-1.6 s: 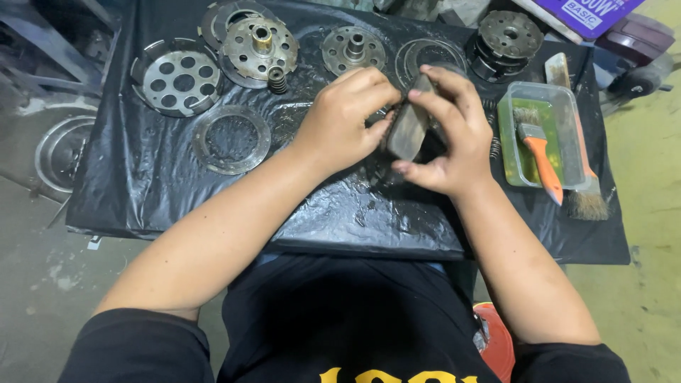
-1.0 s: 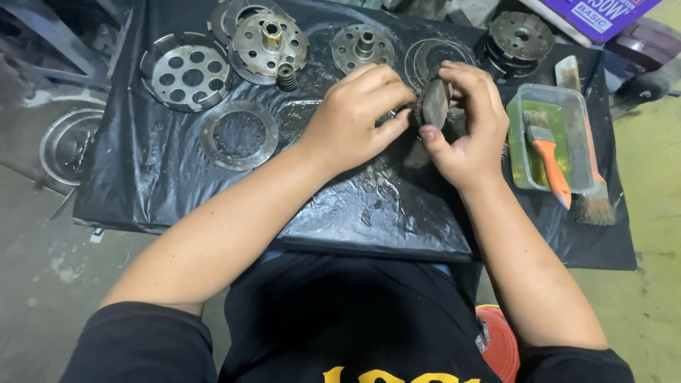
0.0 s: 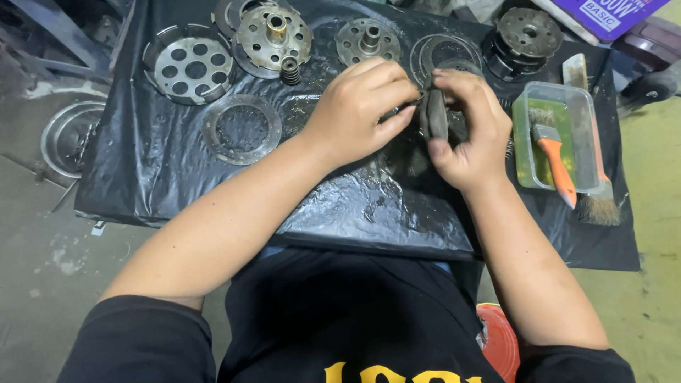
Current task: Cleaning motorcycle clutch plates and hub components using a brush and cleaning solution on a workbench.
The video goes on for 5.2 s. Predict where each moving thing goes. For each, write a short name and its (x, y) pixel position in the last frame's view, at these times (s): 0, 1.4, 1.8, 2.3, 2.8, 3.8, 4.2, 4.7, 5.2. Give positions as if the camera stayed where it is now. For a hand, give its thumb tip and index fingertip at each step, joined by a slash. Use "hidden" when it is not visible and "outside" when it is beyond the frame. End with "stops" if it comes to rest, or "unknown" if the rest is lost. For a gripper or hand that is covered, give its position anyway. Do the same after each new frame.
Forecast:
wooden block scrub brush: (436, 115) (438, 107) (438, 101) (423, 118) (424, 115) (443, 97) (441, 98) (439, 102) (437, 103)
small shiny metal ring: (414, 103) (418, 92) (416, 86) (408, 94) (407, 98) (381, 46) (312, 9) (285, 58) (289, 61)
left hand: (415, 105)/(411, 100) (419, 97)/(420, 92) (412, 94)/(415, 84) (405, 101)/(408, 92) (406, 108)/(409, 97) (382, 54)/(381, 57) (310, 18)/(297, 17) (290, 71)/(284, 55) (294, 77)/(292, 52)
right hand: (436, 146)/(436, 85) (424, 138)/(447, 73) (422, 126)/(451, 68) (407, 154)/(428, 85) (410, 146)/(431, 81) (423, 118)/(456, 66) (422, 121)/(453, 68) (421, 126)/(451, 70) (417, 130)/(449, 70)

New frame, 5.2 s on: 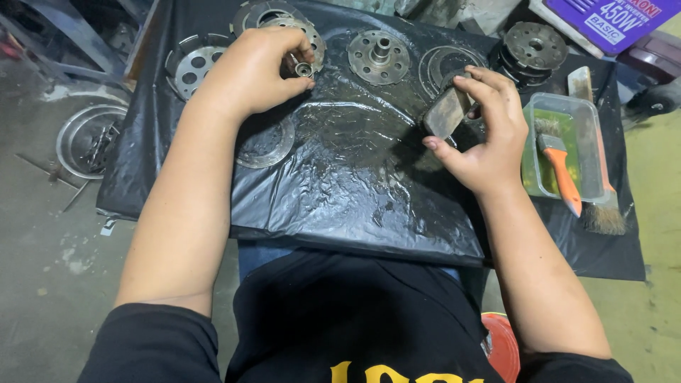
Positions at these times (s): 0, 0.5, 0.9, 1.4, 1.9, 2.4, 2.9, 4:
wooden block scrub brush: (446, 113) (445, 113) (446, 114) (446, 114) (441, 118) (440, 119) (439, 120) (434, 124)
left hand: (309, 85)/(307, 63) (298, 85)/(308, 56) (294, 80)/(309, 59) (298, 80)/(303, 66) (297, 77)/(299, 68) (300, 82)/(305, 64) stops
right hand: (427, 137)/(458, 82) (426, 139)/(457, 83) (426, 138)/(457, 83) (425, 140)/(455, 84) (423, 147)/(450, 87) (422, 147)/(448, 89) (420, 148)/(445, 91) (417, 152)/(441, 93)

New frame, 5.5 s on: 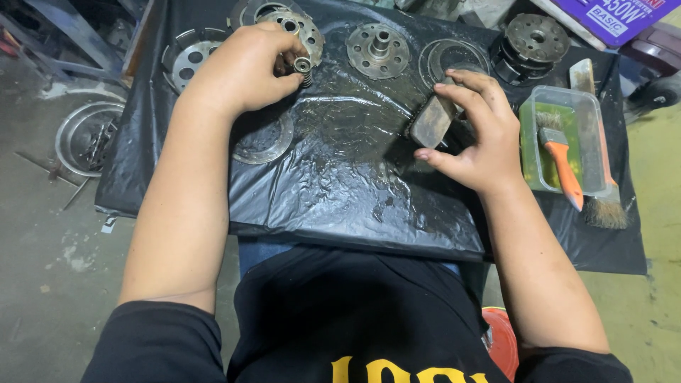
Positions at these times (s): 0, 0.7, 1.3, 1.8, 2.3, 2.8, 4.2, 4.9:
left hand: (296, 79)/(303, 62) (299, 78)/(304, 58) (301, 76)/(308, 54) (301, 82)/(305, 57) (302, 76)/(305, 57) (304, 73)/(307, 54) (301, 86)/(314, 49) (305, 86)/(317, 54)

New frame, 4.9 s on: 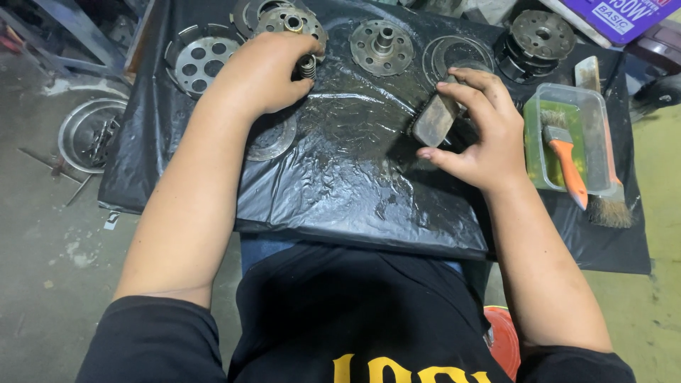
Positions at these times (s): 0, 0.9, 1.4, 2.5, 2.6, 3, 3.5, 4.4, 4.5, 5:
wooden block scrub brush: (435, 119) (544, 67) (661, 50) (615, 52) (583, 52) (470, 86) (448, 93) (466, 79) (439, 100) (474, 83)
dark clutch coil spring: hidden (513, 106) (513, 106) (506, 90) (482, 85) (447, 69) (443, 72) (448, 63) (444, 62) (424, 56)
left hand: (308, 82)/(320, 50) (330, 77)/(327, 38) (379, 108)/(379, 65) (497, 106)/(507, 94) (484, 107)/(486, 87) (439, 79)/(453, 40) (441, 71)/(447, 60) (441, 66)/(450, 56) (440, 71)/(452, 60) (431, 69)/(431, 44)
right hand: (418, 152)/(442, 88) (561, 89)/(578, 36) outside/(671, 39) (627, 75)/(649, 31) (577, 81)/(614, 31) (435, 119)/(480, 67) (415, 124)/(455, 73) (431, 107)/(478, 52) (409, 137)/(441, 83) (439, 114)/(488, 56)

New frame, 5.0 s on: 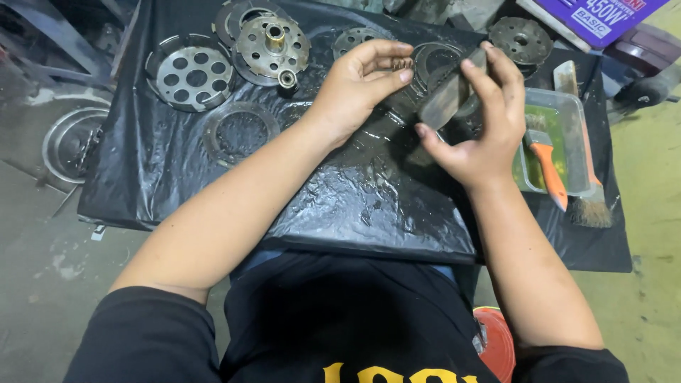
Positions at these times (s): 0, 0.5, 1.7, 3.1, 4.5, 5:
wooden block scrub brush: (452, 90) (432, 102) (430, 95) (425, 101) (479, 74) (486, 75)
dark clutch coil spring: (402, 65) (416, 78) (422, 76) (421, 79) (360, 70) (363, 76)
left hand: (411, 77)/(411, 52) (414, 84)/(422, 55) (418, 82)/(426, 64) (413, 81)/(432, 78) (358, 82)/(360, 60) (334, 73)/(338, 62)
right hand: (420, 121)/(465, 65) (402, 135)/(438, 78) (402, 127)/(458, 62) (402, 136)/(451, 74) (440, 101)/(529, 44) (446, 98)/(539, 43)

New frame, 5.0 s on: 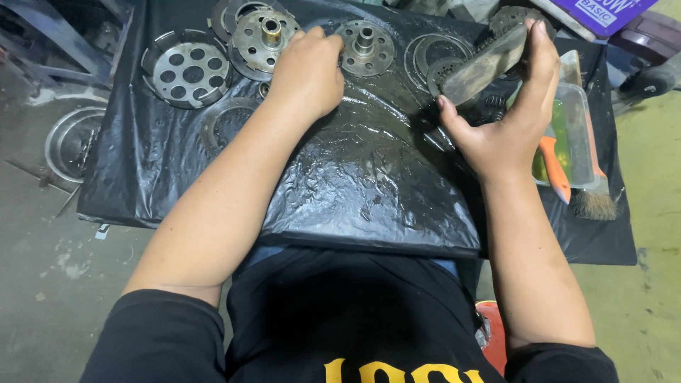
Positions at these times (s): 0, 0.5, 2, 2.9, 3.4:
wooden block scrub brush: (484, 65) (514, 56) (607, 45) (589, 47) (513, 57)
dark clutch coil spring: (360, 69) (364, 76) hidden (420, 89) hidden
dark clutch coil spring: hidden hidden (484, 141) (486, 131) (444, 59)
left hand: (331, 67)/(334, 55) (375, 84)/(373, 68) (482, 123)/(493, 105) (472, 130)/(489, 122) (447, 69)/(458, 55)
right hand: (444, 89)/(538, 30) (467, 77)/(575, 25) (559, 66)/(660, 38) (542, 63)/(651, 32) (469, 97)/(568, 23)

